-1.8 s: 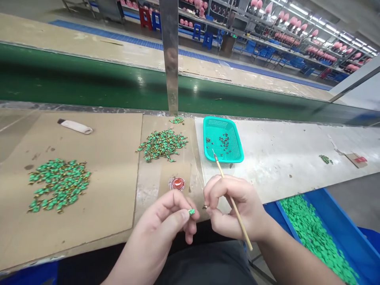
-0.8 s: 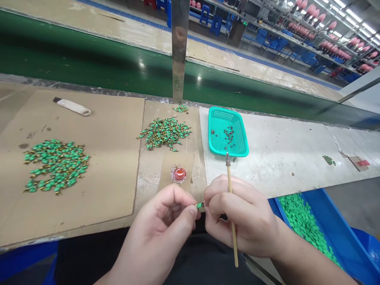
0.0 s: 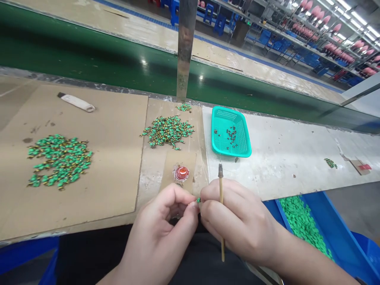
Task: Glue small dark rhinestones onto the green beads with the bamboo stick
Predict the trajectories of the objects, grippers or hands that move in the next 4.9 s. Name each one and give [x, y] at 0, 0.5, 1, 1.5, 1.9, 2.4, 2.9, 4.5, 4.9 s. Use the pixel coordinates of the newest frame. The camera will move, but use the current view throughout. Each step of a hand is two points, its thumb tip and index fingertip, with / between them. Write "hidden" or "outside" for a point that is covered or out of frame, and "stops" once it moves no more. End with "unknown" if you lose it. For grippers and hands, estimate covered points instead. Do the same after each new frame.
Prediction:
bamboo stick with a metal tip: [222, 211] [239, 216] [236, 214] [226, 216] [226, 217] [226, 215] [241, 200] [247, 190] [217, 161]
small green bead: [198, 201] [195, 211] [191, 211] [191, 214] [191, 215] [191, 212] [170, 179] hidden hidden
small dark rhinestone: [203, 206] [200, 210] [197, 211] [195, 213] [195, 213] [196, 210] [173, 178] hidden hidden
left hand: [202, 202]/[198, 215] [195, 205]/[189, 218] [201, 207]/[186, 226] [200, 209]/[184, 225] [191, 209]/[183, 227] [188, 208]/[184, 222] [164, 175]/[166, 184] unknown
right hand: [207, 205]/[212, 233] [203, 214]/[219, 236] [198, 211]/[202, 216] [196, 215]/[197, 222] [196, 217]/[195, 222] [198, 215]/[196, 221] [213, 195]/[211, 196] [223, 180]/[212, 179] [207, 160]/[207, 166]

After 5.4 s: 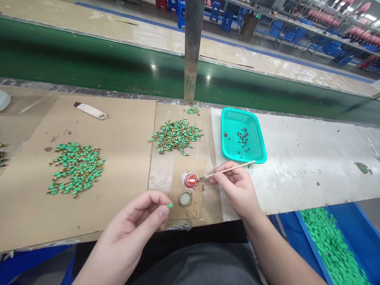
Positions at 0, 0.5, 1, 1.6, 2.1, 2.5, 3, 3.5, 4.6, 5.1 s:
bamboo stick with a metal tip: [226, 170] [231, 173] [246, 202] [247, 205] [255, 209] [261, 209] [255, 204] [255, 205] [290, 145] [236, 134]
small green bead: [170, 206] [172, 204] [184, 217] [184, 222] [185, 224] [185, 225] [184, 225] [184, 226] hidden hidden
left hand: [166, 203]/[166, 211] [172, 201]/[170, 210] [186, 208]/[184, 222] [185, 216]/[184, 227] [188, 217]/[186, 230] stops
right hand: [212, 171]/[215, 173] [216, 175]/[219, 177] [224, 211]/[227, 210] [220, 214]/[224, 215] [217, 219]/[218, 225] [213, 221]/[211, 231] [215, 217]/[214, 224] [215, 220]/[214, 224] [272, 126]/[248, 124] [222, 138]/[224, 136]

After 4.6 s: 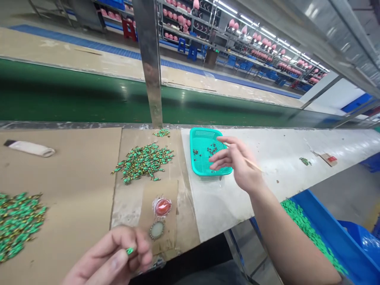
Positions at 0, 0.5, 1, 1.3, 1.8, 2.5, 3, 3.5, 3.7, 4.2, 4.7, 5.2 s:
bamboo stick with a metal tip: [243, 158] [208, 151] [224, 171] [216, 234] [213, 264] [211, 266] [205, 267] [209, 267] [208, 272] [207, 273] [206, 272] [201, 258]
small green bead: hidden hidden [143, 247] [159, 258] [164, 269] [168, 266] [167, 266] [165, 273] [165, 279] [165, 274] [165, 272] [163, 260]
small dark rhinestone: hidden hidden [205, 173] [179, 238] [170, 268] [168, 269] [166, 269] [167, 276] [167, 280] [167, 274] [168, 271] [166, 261]
right hand: [228, 144]/[211, 144] [196, 156]/[197, 154] [204, 172]/[203, 178] [185, 235]/[176, 255] [177, 266]/outside [177, 274]/outside [174, 276]/outside [175, 269]/outside [174, 274]/outside [173, 275]/outside [173, 270]/outside [169, 257]/[166, 276]

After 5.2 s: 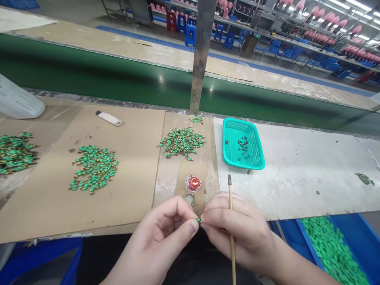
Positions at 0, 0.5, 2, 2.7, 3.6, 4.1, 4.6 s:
bamboo stick with a metal tip: [232, 230] [240, 197] [261, 212] [238, 174] [228, 175] [232, 179] [241, 200]
small green bead: [198, 220] [180, 140] hidden hidden hidden hidden hidden
small green bead: hidden hidden hidden [160, 203] [168, 203] [173, 202] [186, 219]
left hand: [202, 216]/[192, 236] [177, 141]/[180, 145] [86, 141]/[81, 143] [159, 205]/[154, 207] [165, 201]/[165, 210] [174, 197]/[167, 215] [191, 213]/[186, 225]
right hand: [203, 219]/[201, 231] [218, 187]/[216, 193] [240, 198]/[230, 195] [225, 175]/[222, 176] [215, 175]/[218, 177] [218, 180]/[222, 181] [226, 204]/[229, 204]

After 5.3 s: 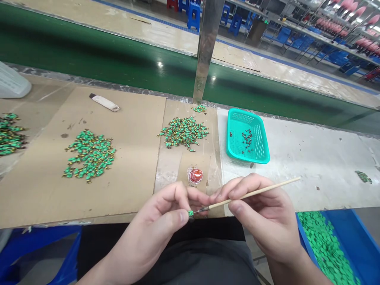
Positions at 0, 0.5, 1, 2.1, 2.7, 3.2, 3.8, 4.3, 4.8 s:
bamboo stick with a metal tip: [249, 195] [257, 200] [265, 203] [264, 206] [305, 152] [237, 129] [251, 170] [247, 225] [240, 222]
small green bead: [191, 214] [192, 216] [192, 218] [190, 220] hidden hidden [191, 201] [201, 219] [201, 220]
small dark rhinestone: hidden hidden hidden hidden hidden hidden [225, 171] [208, 220] [206, 220]
left hand: [194, 205]/[186, 218] [196, 211]/[188, 222] [194, 212]/[187, 222] [190, 215]/[185, 223] unknown
right hand: [228, 201]/[233, 200] [226, 210]/[230, 210] [222, 215]/[226, 216] [219, 218]/[224, 221] [286, 134]/[270, 145] [224, 131]/[227, 130] [229, 167]/[227, 172] [217, 221]/[213, 233] [215, 217]/[219, 240]

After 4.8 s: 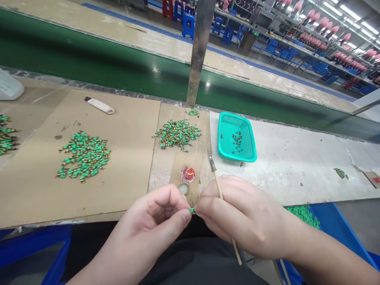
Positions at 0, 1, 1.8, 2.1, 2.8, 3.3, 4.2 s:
bamboo stick with a metal tip: [225, 210] [230, 217] [225, 221] [224, 221] [229, 203] [237, 191] [246, 203]
small green bead: [192, 211] [192, 213] [191, 215] [191, 214] [194, 195] hidden hidden
small dark rhinestone: [195, 210] [195, 211] [193, 213] [193, 212] [198, 195] hidden hidden
left hand: [196, 207]/[185, 224] [190, 207]/[181, 227] [192, 208]/[179, 229] [192, 206]/[179, 226] [192, 191]/[187, 205] [190, 145]/[193, 153] [111, 155]/[109, 154]
right hand: [203, 206]/[207, 227] [202, 213]/[193, 219] [204, 217]/[194, 228] [204, 217]/[193, 227] [207, 197]/[200, 198] [218, 180]/[213, 187] [225, 186]/[221, 189]

